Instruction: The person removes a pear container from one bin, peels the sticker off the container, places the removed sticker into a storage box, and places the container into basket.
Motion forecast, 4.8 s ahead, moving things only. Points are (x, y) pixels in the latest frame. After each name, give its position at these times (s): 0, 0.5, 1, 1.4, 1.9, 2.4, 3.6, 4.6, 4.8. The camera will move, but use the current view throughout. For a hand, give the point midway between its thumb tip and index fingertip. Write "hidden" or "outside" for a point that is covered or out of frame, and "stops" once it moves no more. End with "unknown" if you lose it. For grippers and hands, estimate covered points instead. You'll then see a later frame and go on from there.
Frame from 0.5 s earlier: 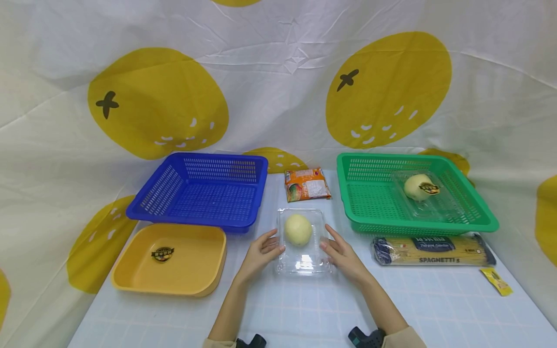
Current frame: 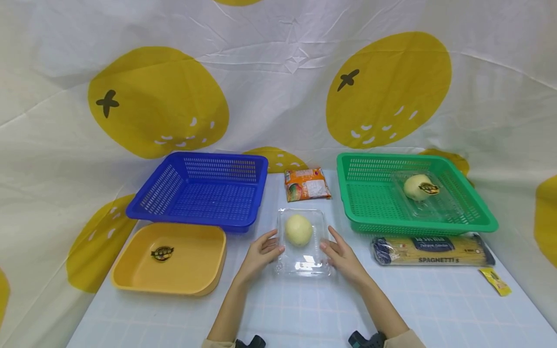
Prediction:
clear plastic container with a pear: (302, 242) (302, 243) (303, 243) (303, 242) (302, 240) (301, 239) (257, 205) (187, 187) (185, 184)
left hand: (279, 241) (279, 242) (279, 243) (279, 245) (278, 243) (276, 240) (225, 207) (157, 188) (152, 185)
right hand: (325, 237) (324, 245) (323, 246) (324, 245) (324, 245) (323, 245) (320, 245) (351, 227) (369, 214)

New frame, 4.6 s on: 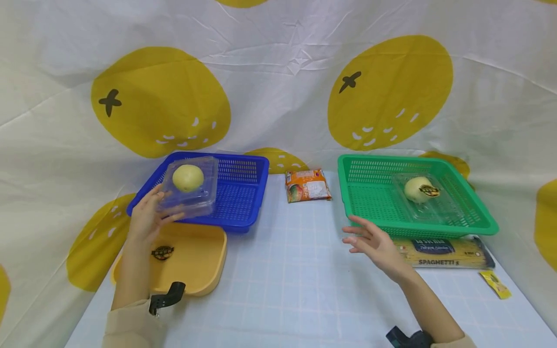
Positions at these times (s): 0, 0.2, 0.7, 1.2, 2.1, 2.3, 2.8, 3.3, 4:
left hand: (158, 187) (153, 184) (153, 179) (159, 181) (148, 184) (151, 186) (167, 186) (197, 175) (269, 167)
right hand: (352, 228) (370, 215) (418, 191) (451, 184) (479, 186) (477, 186) (468, 188) (464, 191) (454, 192)

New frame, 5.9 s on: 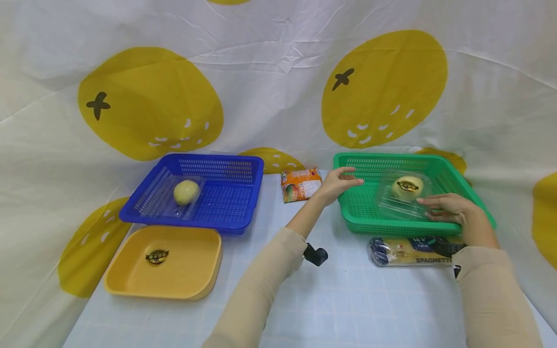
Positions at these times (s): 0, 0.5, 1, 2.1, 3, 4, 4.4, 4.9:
clear plastic container with a pear: (405, 195) (396, 195) (391, 195) (393, 187) (389, 181) (350, 196) (331, 206) (312, 219)
black and gold sticker: (407, 186) (399, 186) (396, 185) (396, 177) (393, 171) (353, 188) (335, 199) (315, 213)
left hand: (361, 175) (375, 182) (378, 190) (379, 183) (371, 180) (325, 203) (307, 217) (288, 232)
right hand: (424, 200) (418, 198) (416, 196) (420, 188) (420, 184) (378, 204) (359, 215) (336, 231)

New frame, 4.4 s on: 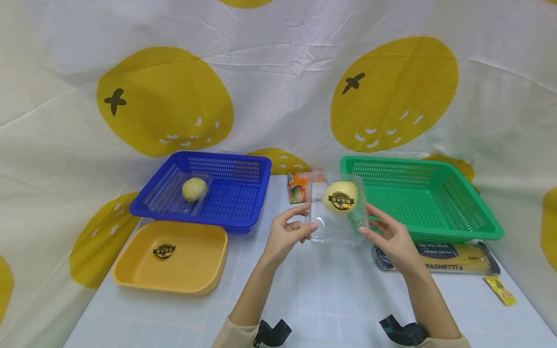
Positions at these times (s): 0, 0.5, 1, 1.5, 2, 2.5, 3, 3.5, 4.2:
clear plastic container with a pear: (338, 208) (318, 220) (307, 234) (305, 240) stops
black and gold sticker: (341, 201) (321, 214) (311, 228) (308, 234) stops
left hand: (313, 218) (294, 232) (285, 245) (283, 251) (284, 251) (283, 249) (285, 242) (304, 229) (307, 232)
right hand: (365, 218) (341, 233) (330, 246) (327, 251) stops

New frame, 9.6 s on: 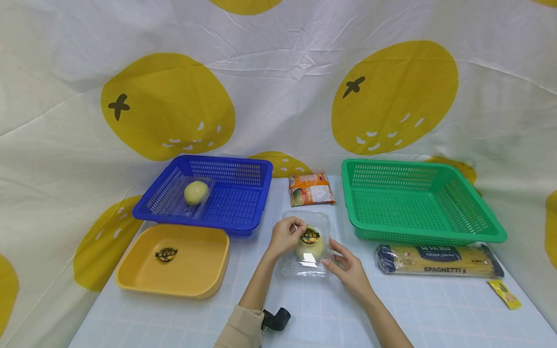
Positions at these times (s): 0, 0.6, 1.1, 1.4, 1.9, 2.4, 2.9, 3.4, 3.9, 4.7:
black and gold sticker: (310, 236) (309, 236) (308, 235) (308, 235) (307, 235) (306, 235) (305, 234) (304, 233) (303, 227) (289, 238)
left hand: (304, 230) (303, 230) (303, 229) (303, 229) (302, 229) (302, 228) (301, 228) (301, 227) (298, 226) (280, 238)

